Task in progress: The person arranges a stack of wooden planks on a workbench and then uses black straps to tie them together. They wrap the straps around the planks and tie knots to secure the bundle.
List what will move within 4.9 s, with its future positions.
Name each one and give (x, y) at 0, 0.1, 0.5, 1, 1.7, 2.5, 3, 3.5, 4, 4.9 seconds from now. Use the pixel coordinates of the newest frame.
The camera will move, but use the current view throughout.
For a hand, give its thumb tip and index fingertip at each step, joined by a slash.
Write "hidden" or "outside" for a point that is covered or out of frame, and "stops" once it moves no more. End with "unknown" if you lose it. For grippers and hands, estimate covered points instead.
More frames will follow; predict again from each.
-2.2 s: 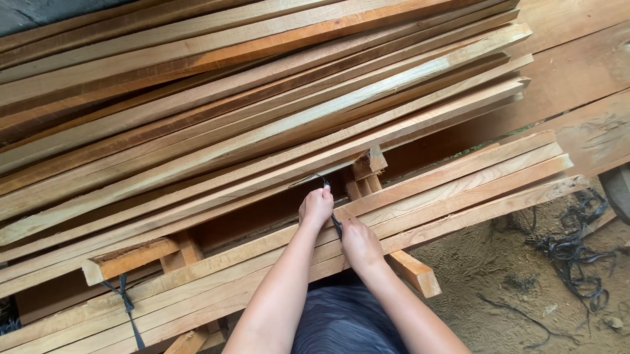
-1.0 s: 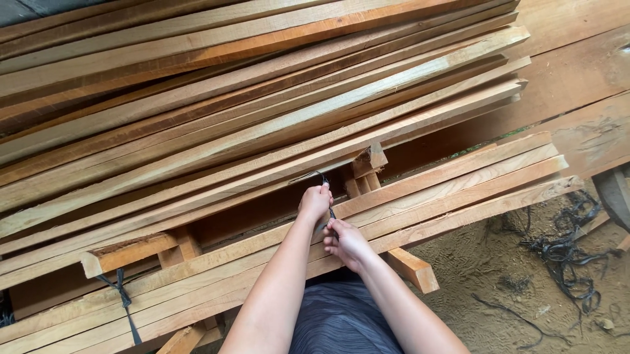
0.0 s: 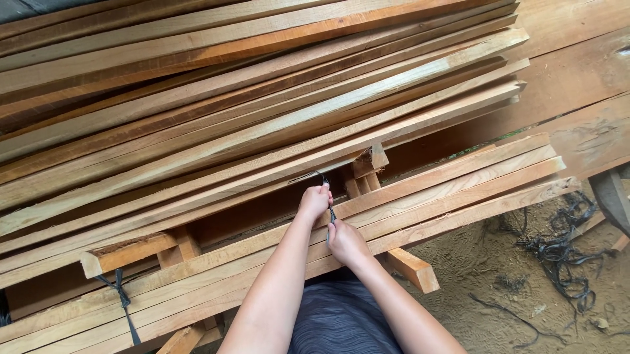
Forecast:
black plastic strap: (332, 213) (332, 212) (330, 212) (333, 212) (334, 210) (333, 206) (332, 215) (333, 199) stops
left hand: (327, 183)/(331, 199) (327, 183)/(331, 198) (328, 182)/(331, 198) (328, 183)/(331, 198) (328, 180)/(332, 194) (329, 183)/(332, 190) (327, 189)/(330, 197) (324, 187)/(326, 195) (325, 204)/(338, 192) (327, 202)/(330, 200)
right hand: (330, 224)/(334, 233) (332, 221)/(332, 231) (334, 210)/(327, 220) (331, 219)/(332, 232) (337, 214)/(338, 221) (338, 217)/(334, 224) (334, 232)/(334, 233) (329, 207)/(331, 197) (333, 200)/(331, 204) (329, 198)/(330, 204)

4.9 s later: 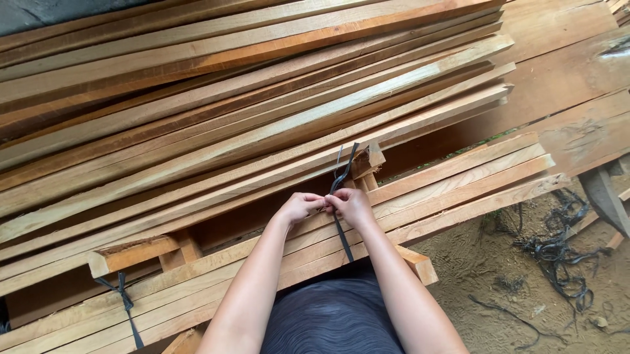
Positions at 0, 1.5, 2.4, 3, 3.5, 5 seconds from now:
right hand: (328, 196)/(328, 202) (335, 205)/(334, 204) (328, 205)/(324, 196) (341, 221)/(336, 216) (329, 207)/(331, 197) (323, 211)/(324, 224)

